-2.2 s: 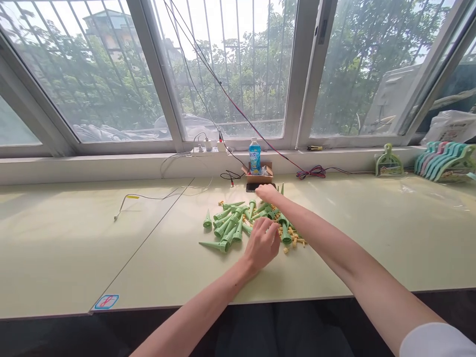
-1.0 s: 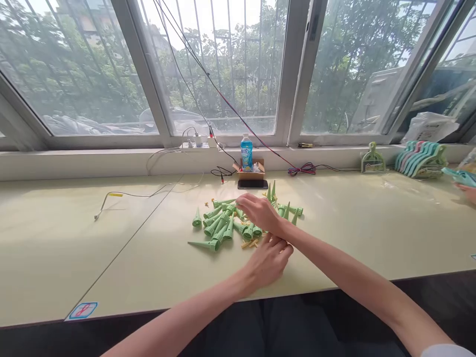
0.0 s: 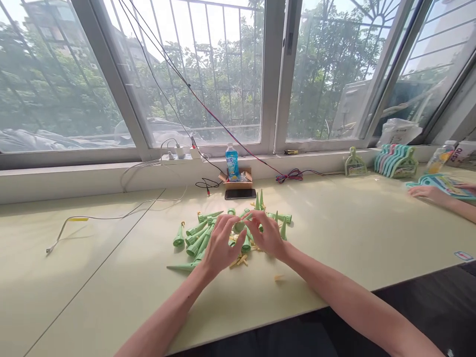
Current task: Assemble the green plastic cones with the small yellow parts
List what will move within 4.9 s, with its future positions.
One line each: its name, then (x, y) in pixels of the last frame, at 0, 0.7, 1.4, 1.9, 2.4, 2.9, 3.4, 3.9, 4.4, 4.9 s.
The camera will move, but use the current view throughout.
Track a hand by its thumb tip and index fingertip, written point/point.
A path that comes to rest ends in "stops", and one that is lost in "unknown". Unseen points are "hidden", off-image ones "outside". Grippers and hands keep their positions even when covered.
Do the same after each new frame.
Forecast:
green plastic cone: (241, 223) (234, 215) (231, 214) (228, 214) (231, 215) (229, 213) (224, 211) (230, 211) stops
small yellow part: hidden hidden hidden hidden hidden (243, 257) (243, 242) (242, 220) stops
left hand: (242, 230)/(243, 221) (239, 222)/(237, 224) (236, 220)/(234, 218) (233, 219)/(232, 220) (235, 219)/(235, 220) (234, 219)/(234, 221) (231, 216)/(234, 218) (235, 218)/(238, 218) stops
right hand: (247, 223)/(247, 219) (277, 276)/(275, 270) (248, 223)/(248, 226) (254, 224)/(254, 228) (244, 248)/(246, 255) (251, 258)/(252, 262) (245, 244)/(249, 245) (245, 222)/(244, 224) stops

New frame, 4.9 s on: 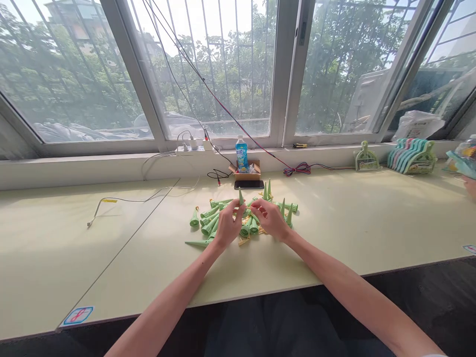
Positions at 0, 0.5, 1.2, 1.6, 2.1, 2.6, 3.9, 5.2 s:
right hand: (251, 208)/(251, 210) (251, 210)/(250, 212) (251, 210)/(249, 212) (252, 209)/(251, 215) (249, 211)/(249, 206) (251, 208)/(255, 214) (252, 209)/(260, 220) (257, 202)/(260, 212)

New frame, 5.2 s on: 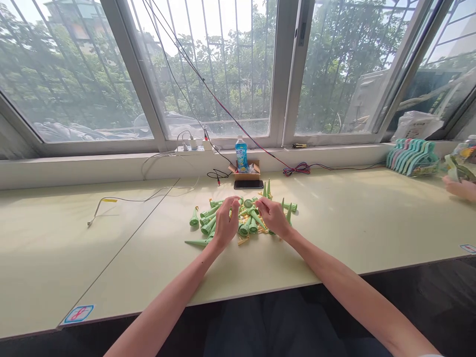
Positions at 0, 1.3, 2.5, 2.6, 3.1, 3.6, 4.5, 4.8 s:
green plastic cone: (248, 203) (248, 209) (247, 200) (247, 200) (250, 204) (251, 207) (249, 211) (252, 213)
left hand: (237, 201)/(242, 201) (238, 203)/(242, 208) (251, 211)/(253, 209) (252, 213)/(255, 206) (251, 214)/(255, 206) (249, 212)/(255, 202) (247, 206)/(244, 222) (251, 210)/(247, 218)

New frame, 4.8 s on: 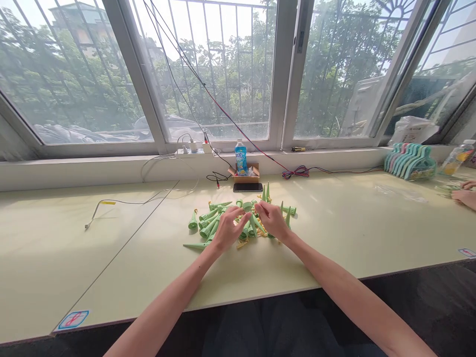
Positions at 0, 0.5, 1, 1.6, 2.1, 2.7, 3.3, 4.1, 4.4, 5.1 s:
green plastic cone: (251, 216) (250, 209) (250, 206) (247, 212) (247, 208) (250, 208) (251, 210) (248, 213) stops
left hand: (250, 213)/(246, 221) (253, 216)/(248, 215) (251, 214)/(249, 206) (239, 206)/(247, 227) (251, 213)/(246, 227) (255, 220)/(255, 212) (249, 216)/(255, 207) (249, 210)/(245, 220) (252, 214)/(246, 212) (251, 217)/(246, 208)

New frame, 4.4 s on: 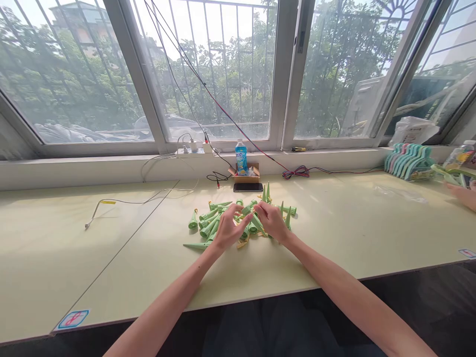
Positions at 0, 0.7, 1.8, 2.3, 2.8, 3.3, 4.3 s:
left hand: (252, 214)/(247, 212) (251, 217)/(246, 208) (238, 204)/(239, 223) (248, 211)/(249, 218) (251, 216)/(251, 209) (240, 204)/(243, 215) (247, 207)/(247, 222)

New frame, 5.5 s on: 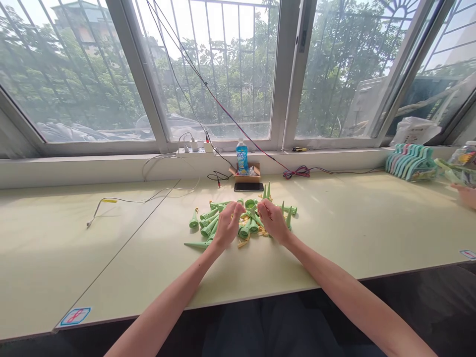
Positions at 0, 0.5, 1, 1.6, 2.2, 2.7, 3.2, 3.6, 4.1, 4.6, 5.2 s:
left hand: (240, 204)/(245, 214) (243, 204)/(237, 224) (254, 215)/(254, 206) (251, 213)/(253, 204) (242, 205)/(250, 227) (251, 210)/(248, 224) (256, 219)/(251, 218) (245, 205)/(249, 220) (248, 208)/(244, 224) (254, 216)/(256, 212) (246, 206)/(250, 223)

